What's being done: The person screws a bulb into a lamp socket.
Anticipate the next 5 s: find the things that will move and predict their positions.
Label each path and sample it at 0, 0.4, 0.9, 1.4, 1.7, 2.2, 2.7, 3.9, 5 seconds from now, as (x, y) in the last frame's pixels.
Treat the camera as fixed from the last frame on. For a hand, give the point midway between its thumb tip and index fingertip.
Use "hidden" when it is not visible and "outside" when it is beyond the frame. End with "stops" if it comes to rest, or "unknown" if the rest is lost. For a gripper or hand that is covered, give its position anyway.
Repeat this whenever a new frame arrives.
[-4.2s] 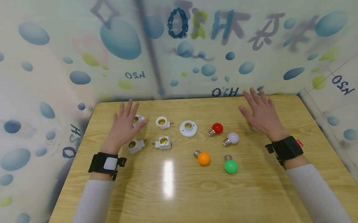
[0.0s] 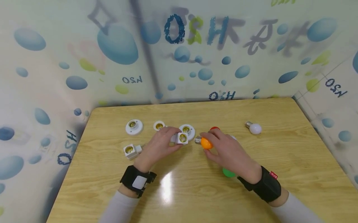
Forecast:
orange bulb: (206, 143) (201, 138) (199, 136) (197, 138) (197, 138) (198, 139) (200, 141) (200, 140) (197, 140)
left hand: (178, 140) (182, 140) (183, 139) (184, 140) (184, 140) stops
right hand: (200, 145) (197, 141) (195, 138) (193, 140) (193, 140) (194, 142) stops

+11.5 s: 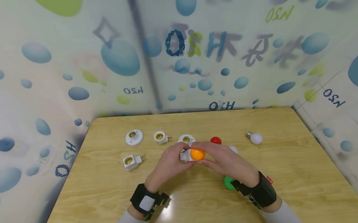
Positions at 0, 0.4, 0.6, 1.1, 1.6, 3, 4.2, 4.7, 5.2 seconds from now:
square white plug-in lamp socket: (188, 155) (187, 155) (187, 153) (187, 154) (187, 153) (188, 153) (188, 154) (200, 146) (204, 128)
orange bulb: (197, 154) (196, 152) (196, 151) (196, 150) (196, 150) (198, 150) (196, 149) (207, 139) (209, 120)
left hand: (189, 157) (189, 155) (189, 154) (188, 154) (188, 154) (191, 153) (191, 153) (177, 147) (165, 143)
right hand: (192, 156) (191, 154) (191, 154) (192, 152) (192, 153) (191, 151) (191, 151) (201, 141) (204, 121)

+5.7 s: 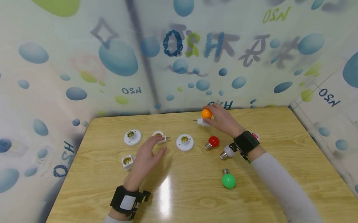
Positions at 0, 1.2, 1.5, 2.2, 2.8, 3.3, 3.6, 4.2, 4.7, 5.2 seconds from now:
round white lamp socket base: (185, 142) (185, 142) (185, 142) (185, 142) (185, 142) (185, 142) (185, 142) (186, 143) (187, 156) (187, 165)
right hand: (201, 114) (199, 115) (200, 115) (211, 112) (217, 119) (217, 123) (216, 124) (217, 125) (216, 126) (214, 127)

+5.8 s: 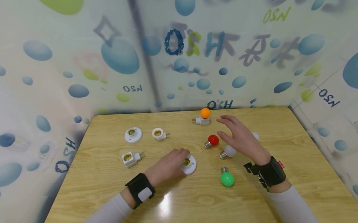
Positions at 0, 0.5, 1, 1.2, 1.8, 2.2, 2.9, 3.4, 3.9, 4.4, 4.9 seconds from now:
white bulb: (229, 151) (229, 151) (229, 151) (227, 151) (225, 150) (216, 148) (194, 151) (188, 156) stops
left hand: (185, 165) (177, 154) (165, 144) (166, 144) (164, 144) (163, 145) (164, 145) (175, 157) (181, 164) (183, 165) (186, 165)
right hand: (215, 128) (219, 137) (223, 152) (223, 153) (222, 151) (214, 151) (193, 155) (187, 159) (186, 159) (184, 161) (187, 162)

